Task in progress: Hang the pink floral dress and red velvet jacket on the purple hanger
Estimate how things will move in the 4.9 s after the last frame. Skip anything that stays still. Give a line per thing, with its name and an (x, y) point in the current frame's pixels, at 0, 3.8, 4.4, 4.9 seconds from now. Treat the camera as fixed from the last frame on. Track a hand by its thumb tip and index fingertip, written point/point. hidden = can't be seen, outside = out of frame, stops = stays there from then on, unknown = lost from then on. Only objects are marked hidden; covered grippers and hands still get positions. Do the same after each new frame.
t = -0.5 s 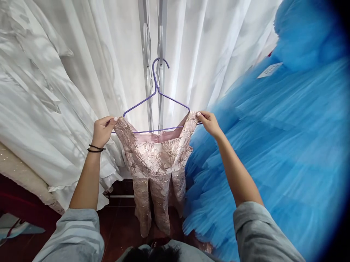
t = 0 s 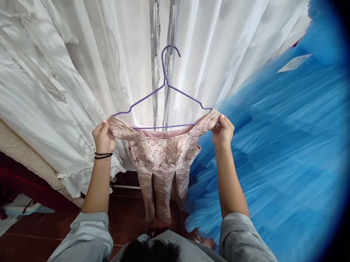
pink floral dress: (164, 164) (150, 204) (151, 191) (140, 176)
left hand: (107, 119)/(111, 125) (129, 202)/(126, 200) (99, 175)/(103, 176) (103, 128)/(98, 128)
right hand: (219, 112)/(217, 117) (173, 180)/(172, 179) (183, 160)/(185, 157) (190, 150)/(190, 152)

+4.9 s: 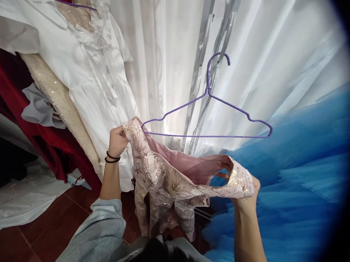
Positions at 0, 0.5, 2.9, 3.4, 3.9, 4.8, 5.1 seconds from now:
pink floral dress: (167, 189) (192, 188) (183, 187) stops
red velvet jacket: hidden hidden hidden (173, 217) (191, 188) (80, 201) (103, 142)
left hand: (140, 132)/(136, 131) (157, 124)/(155, 126) unknown
right hand: (229, 174)/(228, 176) (262, 173)/(262, 168) unknown

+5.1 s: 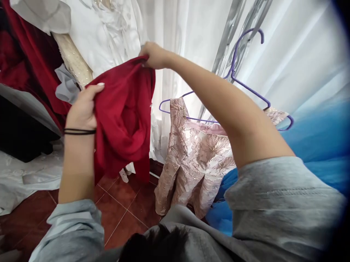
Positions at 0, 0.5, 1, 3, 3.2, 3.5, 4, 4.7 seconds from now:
red velvet jacket: (125, 120) (172, 105) (187, 127) (183, 132) (200, 125) (204, 125) (226, 120) (208, 131)
left hand: (104, 87)/(109, 84) (183, 59)/(176, 64) (185, 105)/(178, 98) (202, 91)/(189, 97) (203, 91)/(190, 98) (203, 94)/(194, 98) (200, 94)/(194, 99) (209, 124)/(217, 116)
right hand: (146, 59)/(149, 67) (192, 63)/(188, 62) (202, 89)/(200, 88) (248, 127)/(248, 136) (328, 106)/(320, 120) (314, 117)/(319, 118) outside (218, 148)/(223, 150)

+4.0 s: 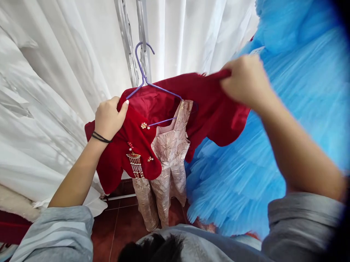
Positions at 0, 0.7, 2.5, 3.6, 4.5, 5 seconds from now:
red velvet jacket: (159, 120) (151, 134) (148, 136) (153, 133) (151, 137) (149, 139)
left hand: (127, 103)/(124, 108) (148, 128)/(152, 118) (157, 123)/(157, 117) (147, 136)/(144, 138) (144, 110)/(144, 110) (104, 124)/(103, 117)
right hand: (215, 88)/(214, 91) (164, 145)/(168, 144) unknown

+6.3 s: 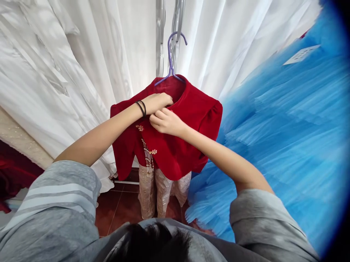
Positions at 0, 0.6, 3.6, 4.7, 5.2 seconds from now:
pink floral dress: (163, 191) (163, 191) (163, 191) (168, 181) (166, 191)
left hand: (168, 107)/(167, 111) (147, 119)/(148, 115) (120, 103)/(120, 96) (138, 163)/(138, 168) unknown
right hand: (152, 119)/(151, 124) (156, 119)/(150, 114) (212, 113)/(217, 102) (187, 169)/(185, 174) unknown

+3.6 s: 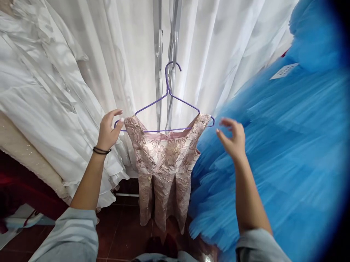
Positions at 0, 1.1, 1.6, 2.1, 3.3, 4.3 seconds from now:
pink floral dress: (165, 169) (170, 195) (168, 206) (166, 215) (160, 181) (176, 166)
left hand: (124, 120)/(124, 114) (140, 176)/(140, 181) unknown
right hand: (209, 127)/(213, 116) (189, 180)/(188, 186) unknown

